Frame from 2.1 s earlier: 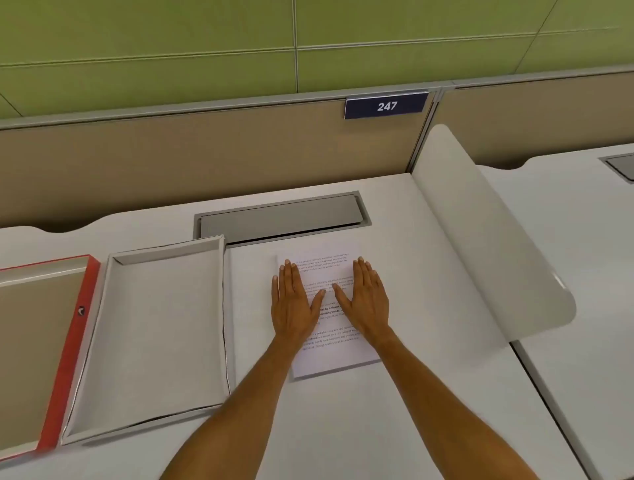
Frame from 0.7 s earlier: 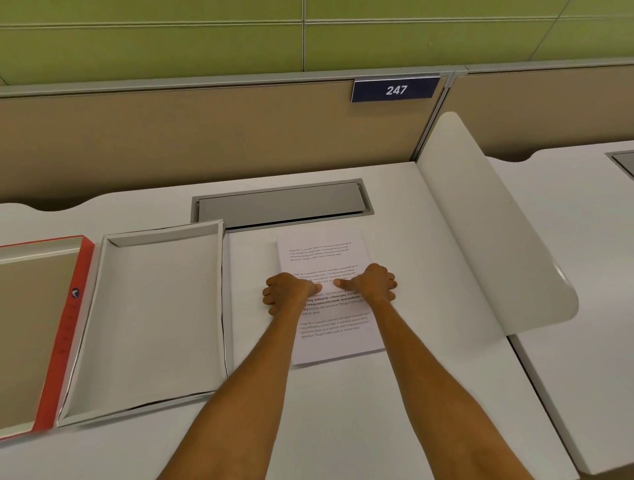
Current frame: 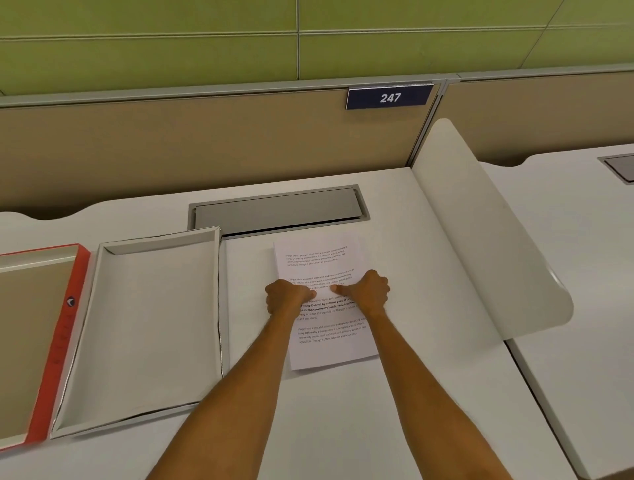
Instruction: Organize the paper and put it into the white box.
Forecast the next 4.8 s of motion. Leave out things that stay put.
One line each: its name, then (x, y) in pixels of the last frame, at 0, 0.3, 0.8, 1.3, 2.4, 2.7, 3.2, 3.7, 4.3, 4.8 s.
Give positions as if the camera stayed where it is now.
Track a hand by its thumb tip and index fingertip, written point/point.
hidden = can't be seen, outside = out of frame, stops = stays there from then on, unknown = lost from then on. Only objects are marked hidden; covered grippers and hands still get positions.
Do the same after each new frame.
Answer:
stack of printed paper: (325, 298) (325, 297) (331, 276) (340, 269) (338, 266) (331, 276) (301, 288) (231, 297) (147, 309) (147, 311)
left hand: (316, 294)/(295, 294) (313, 296)/(295, 300) (316, 272)/(292, 272) (319, 277)/(293, 265) (316, 275)/(296, 262) (311, 267)/(291, 261) (279, 278)/(263, 274) (213, 289)/(201, 286) (128, 304)/(117, 301) (130, 305)/(122, 305)
right hand: (332, 285)/(362, 281) (336, 291)/(356, 291) (346, 269)/(374, 261) (352, 271)/(388, 255) (354, 272)/(382, 257) (350, 267)/(377, 260) (317, 277)/(342, 273) (251, 284)/(279, 277) (167, 294)/(199, 284) (167, 299)/(192, 289)

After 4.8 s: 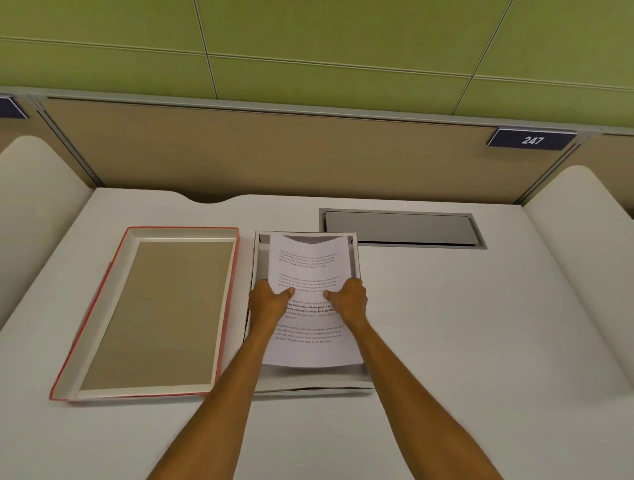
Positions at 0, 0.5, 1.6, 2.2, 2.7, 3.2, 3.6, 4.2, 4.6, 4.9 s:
left hand: (293, 290)/(282, 288) (291, 291)/(279, 291) (278, 281)/(270, 299) (270, 277)/(273, 299) (306, 335)/(308, 338) (298, 329)/(308, 343) (291, 326)/(306, 341) (275, 321)/(290, 338) (133, 302)/(117, 303) (115, 340)/(78, 340)
right hand: (324, 290)/(339, 285) (324, 294)/(338, 288) (338, 278)/(347, 295) (337, 271)/(343, 285) (312, 260)/(315, 246) (303, 265)/(307, 246) (299, 264)/(305, 246) (288, 261)/(297, 235) (220, 294)/(251, 272) (211, 327)/(231, 307)

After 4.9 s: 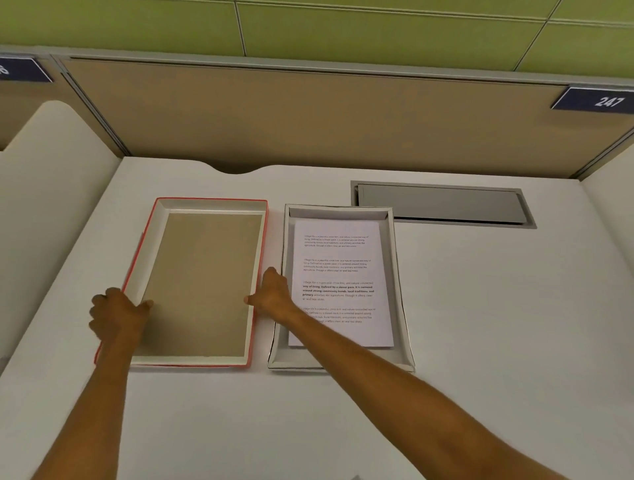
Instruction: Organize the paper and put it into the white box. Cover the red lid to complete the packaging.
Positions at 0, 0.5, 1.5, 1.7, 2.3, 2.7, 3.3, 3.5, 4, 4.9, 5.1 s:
red box lid: (193, 280) (187, 276) (218, 256) (226, 254) (319, 266) (351, 281) (345, 283) stops
left hand: (151, 310)/(117, 308) (119, 303)/(86, 292) (161, 244)/(131, 216) (182, 244)/(172, 238) (249, 248)/(264, 251) (290, 257)/(284, 246) (286, 254)/(278, 242) (285, 255)/(277, 244) (310, 266)/(286, 239) (329, 277)/(305, 248) (327, 277)/(305, 249)
right hand: (244, 302)/(262, 282) (260, 311)/(265, 292) (194, 220)/(202, 212) (226, 212)/(234, 208) (397, 218)/(390, 251) (415, 252)/(414, 280) (410, 268)/(400, 291) (407, 269)/(398, 290) (386, 266)/(413, 244) (358, 279)/(381, 249) (358, 278)/(381, 249)

